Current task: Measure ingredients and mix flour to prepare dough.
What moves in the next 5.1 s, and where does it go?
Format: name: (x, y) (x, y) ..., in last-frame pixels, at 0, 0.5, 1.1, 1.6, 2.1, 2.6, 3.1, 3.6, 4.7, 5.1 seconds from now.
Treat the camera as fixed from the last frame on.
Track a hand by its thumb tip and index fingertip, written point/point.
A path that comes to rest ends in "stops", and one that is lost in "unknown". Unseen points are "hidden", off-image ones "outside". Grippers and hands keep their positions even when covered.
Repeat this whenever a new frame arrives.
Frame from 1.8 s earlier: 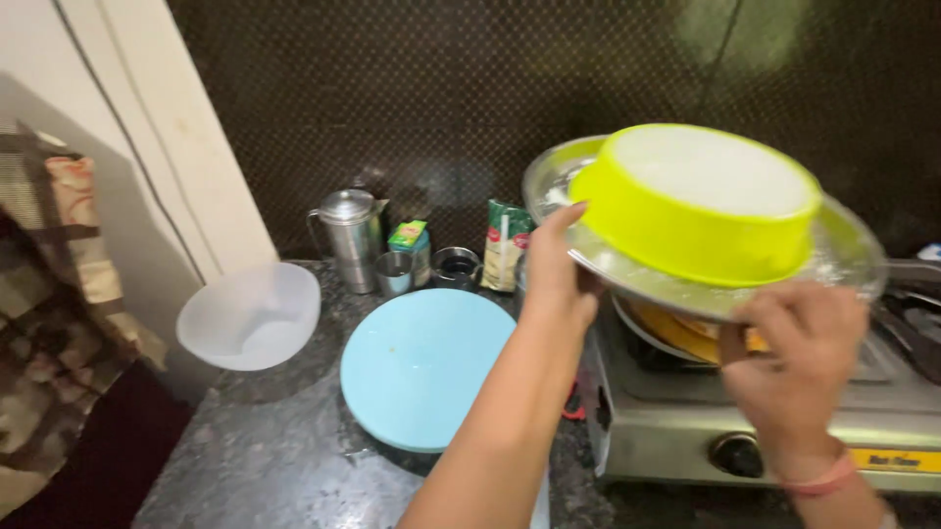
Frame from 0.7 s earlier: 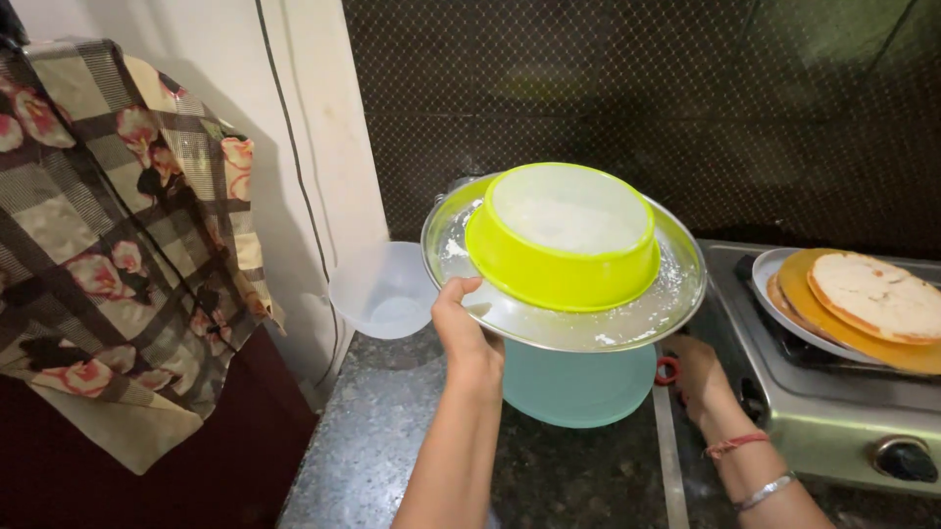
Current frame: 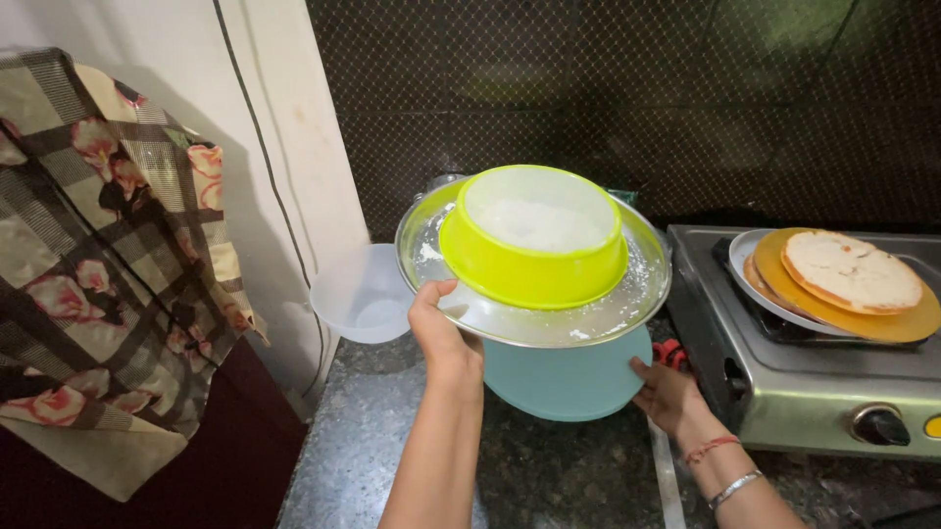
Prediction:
round steel plate with flour: (532, 260) (506, 254) (485, 238) (510, 229) (571, 208) (628, 180) (775, 170) (930, 189) outside outside
lime green sieve: (534, 235) (509, 228) (489, 208) (515, 198) (578, 176) (630, 148) (775, 140) (920, 162) outside outside
light blue cake turntable: (566, 363) (598, 339) (636, 293) (723, 243) (783, 238) (823, 216) outside outside outside outside
left hand: (446, 281)/(454, 264) (420, 279)/(431, 263) (397, 263)/(403, 240) (415, 252)/(423, 229) (469, 229)/(477, 207) (522, 196)/(533, 176) (658, 175)/(672, 163) (790, 191)/(803, 186) (870, 207)/(883, 199) (858, 212)/(866, 207)
right hand: (634, 358)/(627, 363) (669, 344)/(660, 343) (708, 305)/(699, 302) (789, 265)/(796, 249) (845, 252)/(849, 244) (873, 221)/(871, 221) outside outside outside outside

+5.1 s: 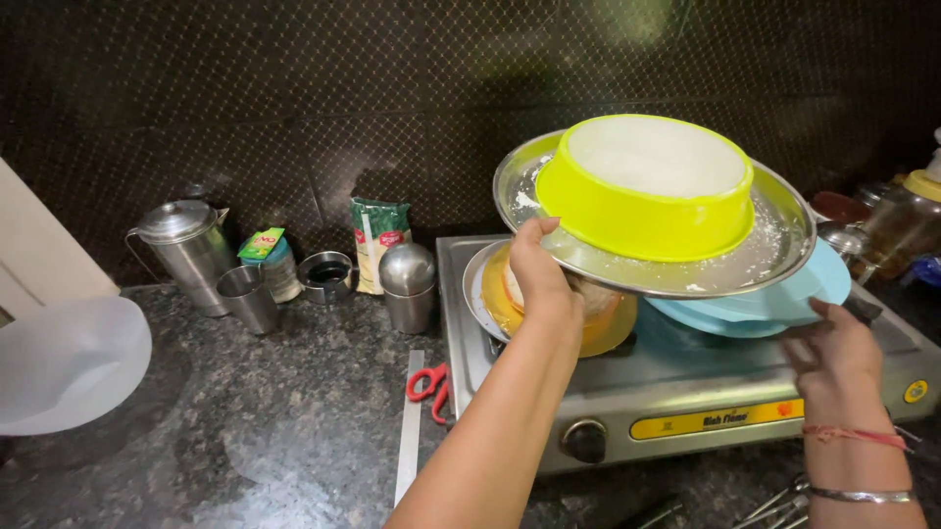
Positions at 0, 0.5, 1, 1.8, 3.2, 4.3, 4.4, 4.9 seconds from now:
round steel plate with flour: (654, 213) (614, 225) (432, 276) (234, 433) (224, 430) stops
lime green sieve: (648, 185) (608, 196) (432, 239) (243, 403) (243, 401) (245, 404) (244, 403) (188, 347)
light blue cake turntable: (757, 294) (622, 222) stops
left hand: (547, 218)/(563, 211) (494, 233)/(511, 221) (281, 299)/(311, 277) (57, 459)/(114, 434) (140, 407)/(147, 408) (183, 391)/(190, 386) (171, 390)/(183, 386) (75, 373)/(113, 354)
right hand: (823, 308)/(812, 301) (770, 212)/(725, 193) (583, 221)/(553, 221) (373, 386)/(370, 372) (317, 379)/(341, 369) (284, 385)/(316, 382) (292, 380)/(323, 379) (243, 367)/(295, 317)

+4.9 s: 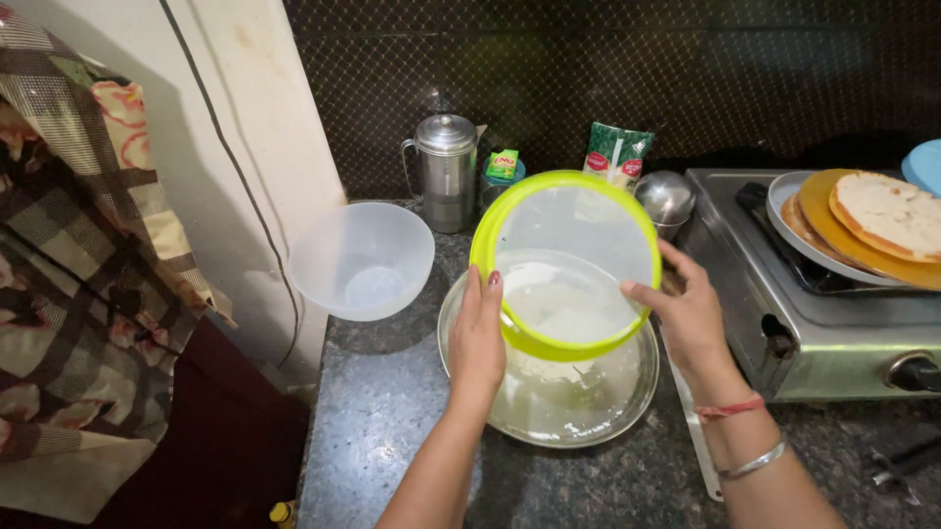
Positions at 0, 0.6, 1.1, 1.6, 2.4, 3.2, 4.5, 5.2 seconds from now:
lime green sieve: (566, 264) (569, 283) (565, 299) (489, 253) (366, 240) (402, 234) (386, 241) (386, 241)
left hand: (495, 280)/(473, 268) (449, 268)/(475, 262) (486, 300)/(488, 270) (420, 279)/(407, 250) (309, 273)/(295, 257) (351, 257)/(330, 249) (472, 353)/(461, 330) (473, 341)/(458, 309)
right hand: (625, 288)/(653, 243) (696, 290)/(670, 248) (678, 300)/(672, 269) (619, 268)/(607, 240) (442, 257)/(451, 214) (464, 241)/(476, 208) (585, 320)/(592, 309) (586, 333)/(599, 323)

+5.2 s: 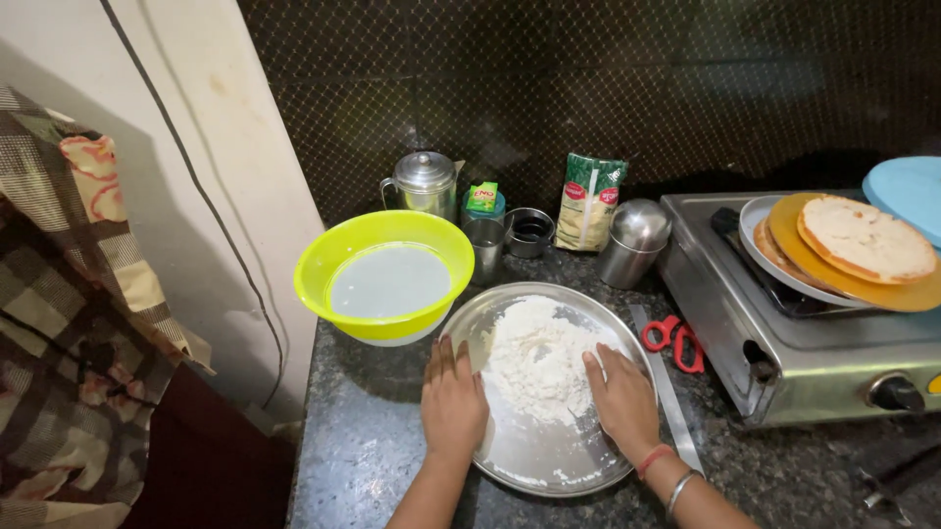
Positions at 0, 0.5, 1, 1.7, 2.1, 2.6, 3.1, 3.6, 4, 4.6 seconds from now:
left hand: (476, 373)/(459, 341) (501, 371)/(505, 343) (530, 291)/(533, 290) (562, 300)/(588, 289) (557, 294)/(565, 293) (531, 208)/(529, 207) (567, 220)/(526, 191) (540, 190)/(509, 185) (537, 177)/(504, 176) (544, 172)/(516, 174)
right hand: (588, 359)/(600, 347) (602, 337)/(602, 332) (563, 317)/(551, 303) (577, 286)/(552, 289) (570, 264)/(567, 267) (559, 224)/(559, 214) (551, 251)/(546, 198) (562, 236)/(566, 185) (563, 211)/(565, 183) (576, 205)/(583, 170)

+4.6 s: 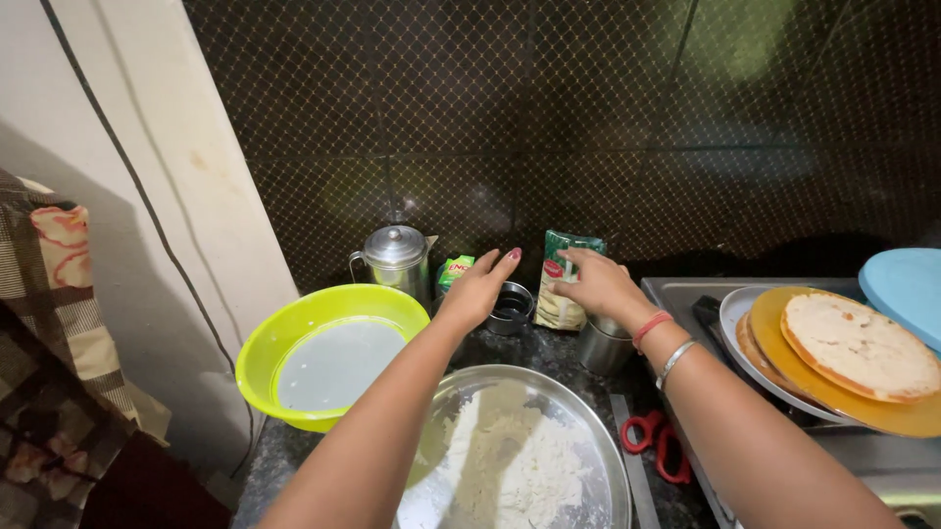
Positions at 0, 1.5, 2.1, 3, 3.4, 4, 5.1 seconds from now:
small green Eno sachet: (456, 272) (456, 272) (456, 272) (461, 265) (463, 264) (489, 257) (539, 469)
left hand: (514, 256)/(492, 251) (539, 259)/(516, 255) (460, 220)/(452, 240) (449, 242)/(445, 268) (454, 249)/(453, 261) (483, 257)/(455, 243) (542, 472)/(532, 474)
right hand: (553, 288)/(564, 250) (579, 283)/(573, 250) (504, 280)/(503, 224) (456, 281)/(461, 269) (465, 266)/(473, 259) (495, 262)/(508, 253) (554, 461)/(545, 453)

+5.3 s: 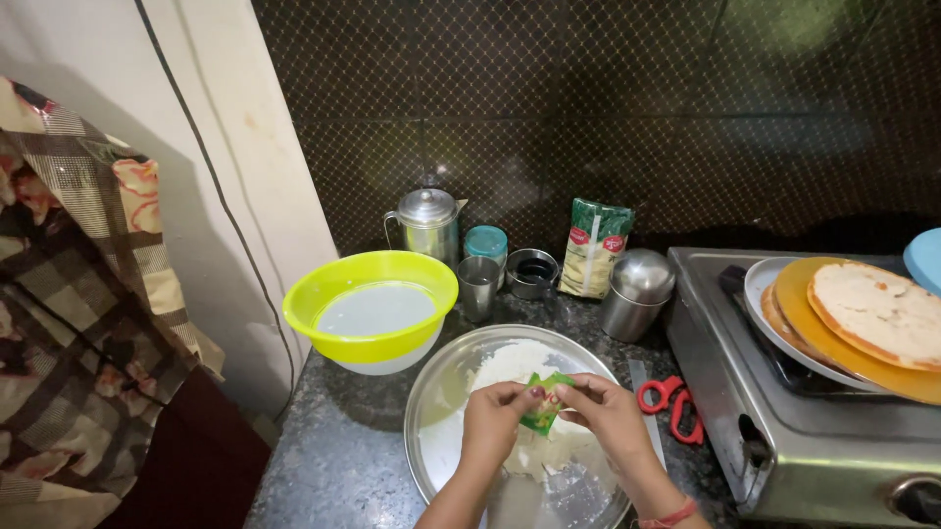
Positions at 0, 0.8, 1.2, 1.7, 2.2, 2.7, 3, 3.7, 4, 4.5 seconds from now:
small green Eno sachet: (544, 403) (527, 364) (528, 364) (540, 364) stops
left hand: (540, 394)/(540, 401) (524, 382)/(533, 372) (529, 379)/(523, 370) (527, 368)/(518, 351) (529, 365)/(531, 344) (530, 361)/(531, 346) (527, 364)/(530, 345) (529, 361)/(528, 346) (530, 373)/(527, 352) (526, 373)/(529, 343)
right hand: (565, 390)/(557, 385) (595, 357)/(571, 359) (576, 372)/(553, 373) (567, 374)/(546, 378) (565, 377)/(544, 379) (563, 379)/(541, 378) (562, 380)/(545, 377) (558, 380)/(544, 380) (557, 378)/(545, 380) (549, 390)/(539, 387)

